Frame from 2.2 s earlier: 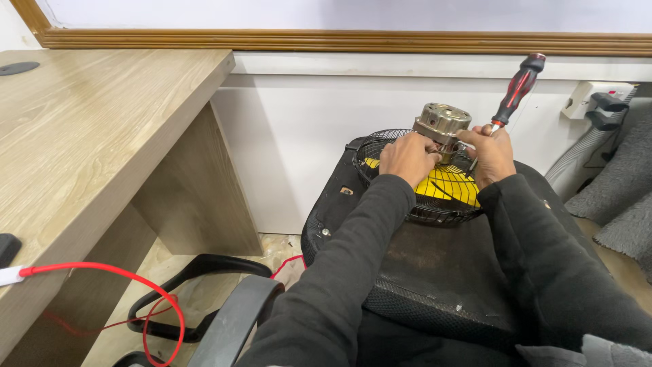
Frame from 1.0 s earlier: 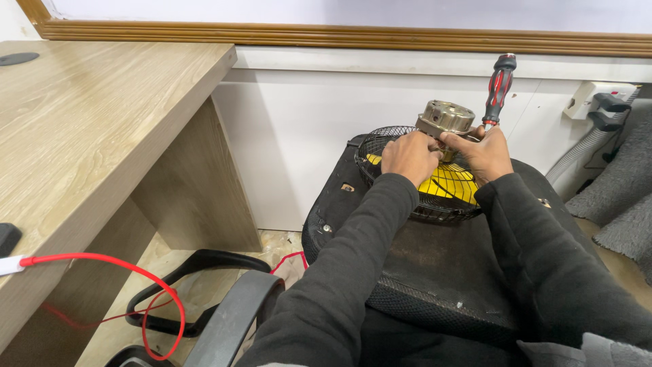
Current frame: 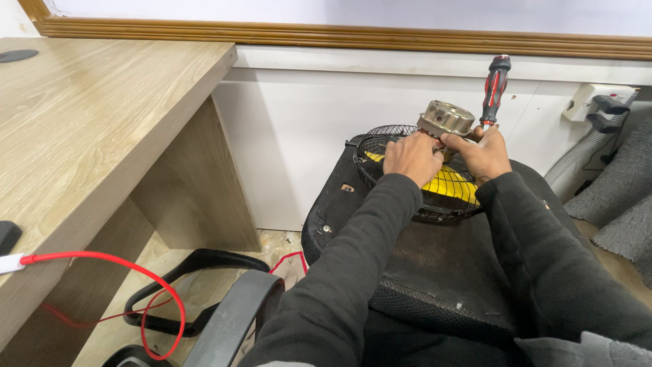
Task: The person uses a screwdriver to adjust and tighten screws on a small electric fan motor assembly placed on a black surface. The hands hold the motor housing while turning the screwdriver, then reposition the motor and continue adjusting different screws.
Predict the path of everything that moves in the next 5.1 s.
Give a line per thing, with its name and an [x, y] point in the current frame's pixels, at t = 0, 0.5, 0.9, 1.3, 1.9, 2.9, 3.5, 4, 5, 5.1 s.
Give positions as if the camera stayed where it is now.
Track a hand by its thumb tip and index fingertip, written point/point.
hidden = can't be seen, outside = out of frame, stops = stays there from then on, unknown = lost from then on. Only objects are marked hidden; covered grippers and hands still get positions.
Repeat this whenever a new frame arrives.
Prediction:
red and black screwdriver: [489, 116] [500, 117] [495, 117] [491, 118] [495, 122] [492, 122] [510, 125] [508, 128] [519, 151] [529, 150]
left hand: [438, 154]/[434, 146] [439, 154]/[431, 149] [438, 152]/[431, 149] [438, 151]/[431, 148] [439, 154]/[429, 147] [438, 155]/[429, 151] [440, 153]/[432, 148] [453, 161]/[416, 106] [428, 174]/[410, 153] [427, 174]/[411, 154]
right hand: [446, 137]/[458, 134] [458, 133]/[470, 129] [456, 132]/[477, 141] [455, 131]/[471, 145] [456, 133]/[476, 144] [449, 143]/[473, 149] [480, 125]/[486, 139] [492, 128]/[483, 140] [507, 161]/[495, 166] [513, 161]/[501, 166]

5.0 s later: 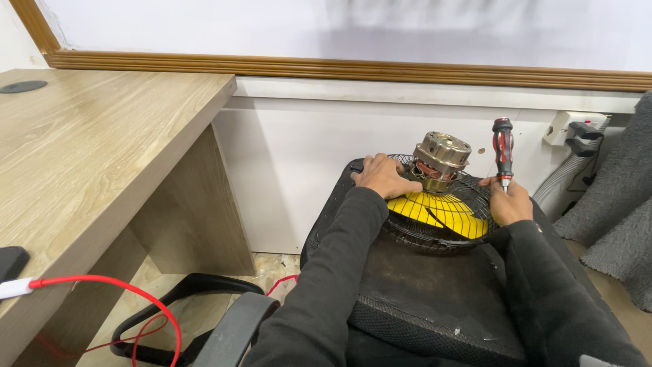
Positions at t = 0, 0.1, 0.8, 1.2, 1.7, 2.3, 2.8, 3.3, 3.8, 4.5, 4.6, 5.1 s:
red and black screwdriver: [504, 171] [513, 171] [517, 123] [533, 101] [515, 105] [502, 108] [490, 106] [491, 102] [488, 103] [487, 100] [482, 99] [472, 98]
left hand: [419, 193]/[401, 173] [418, 194]/[403, 174] [461, 155]/[456, 152] [455, 146]/[452, 145] [447, 145]/[452, 144] [444, 148]/[456, 144] [458, 152]/[458, 144] [460, 154]/[459, 142] [459, 151]/[456, 143] [460, 148]/[458, 141] [459, 147]/[455, 142] [455, 147]/[453, 140]
right hand: [494, 181]/[483, 186] [499, 181]/[488, 186] [502, 124]/[502, 127] [516, 100]/[513, 111] [494, 105]/[497, 112] [480, 113]/[485, 119] [472, 121]/[481, 115] [466, 123]/[466, 120] [472, 124]/[463, 125] [473, 121]/[464, 123] [464, 120]/[459, 123] [460, 123]/[459, 124]

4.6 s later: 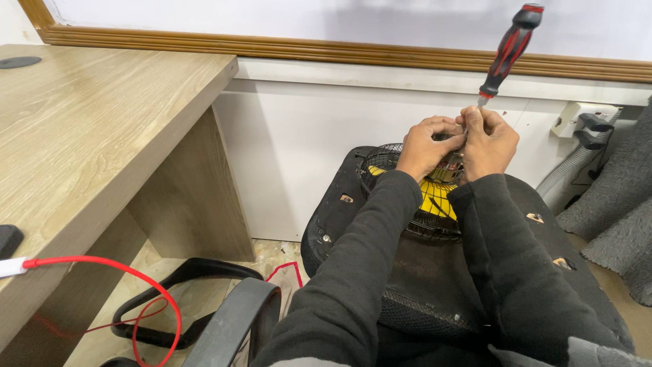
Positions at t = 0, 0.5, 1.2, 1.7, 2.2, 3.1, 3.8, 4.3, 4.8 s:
red and black screwdriver: [490, 88] [479, 87] [483, 88] [474, 87] [480, 89] [481, 90] [474, 87] [476, 87] [480, 89]
right hand: [471, 109]/[464, 112] [466, 113]/[464, 114] [473, 111]/[473, 114] [459, 115]/[463, 114] [465, 116]/[461, 117] [468, 115]/[463, 115] [464, 115]/[463, 112] stops

